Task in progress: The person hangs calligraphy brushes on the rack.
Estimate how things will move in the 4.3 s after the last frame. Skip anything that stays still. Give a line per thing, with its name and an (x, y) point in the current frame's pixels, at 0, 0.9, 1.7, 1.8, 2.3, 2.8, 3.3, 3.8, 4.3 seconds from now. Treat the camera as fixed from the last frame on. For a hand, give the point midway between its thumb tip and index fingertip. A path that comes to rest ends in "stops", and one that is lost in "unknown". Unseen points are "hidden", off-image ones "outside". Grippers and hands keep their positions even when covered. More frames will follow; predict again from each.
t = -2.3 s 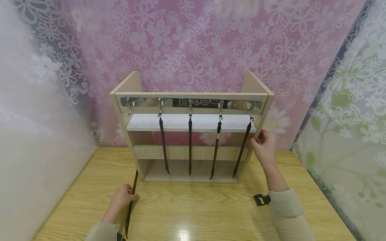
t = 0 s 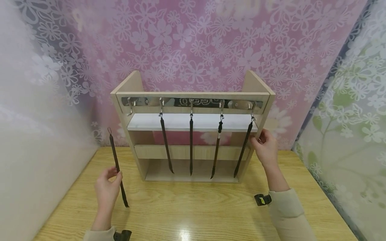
dark calligraphy brush: (118, 170) (130, 159) (133, 158) (133, 158) (133, 159) (134, 154) (139, 150) (138, 149) hidden
left hand: (124, 170) (135, 161) (138, 158) (138, 158) (138, 157) (140, 155) (144, 152) (143, 151) unknown

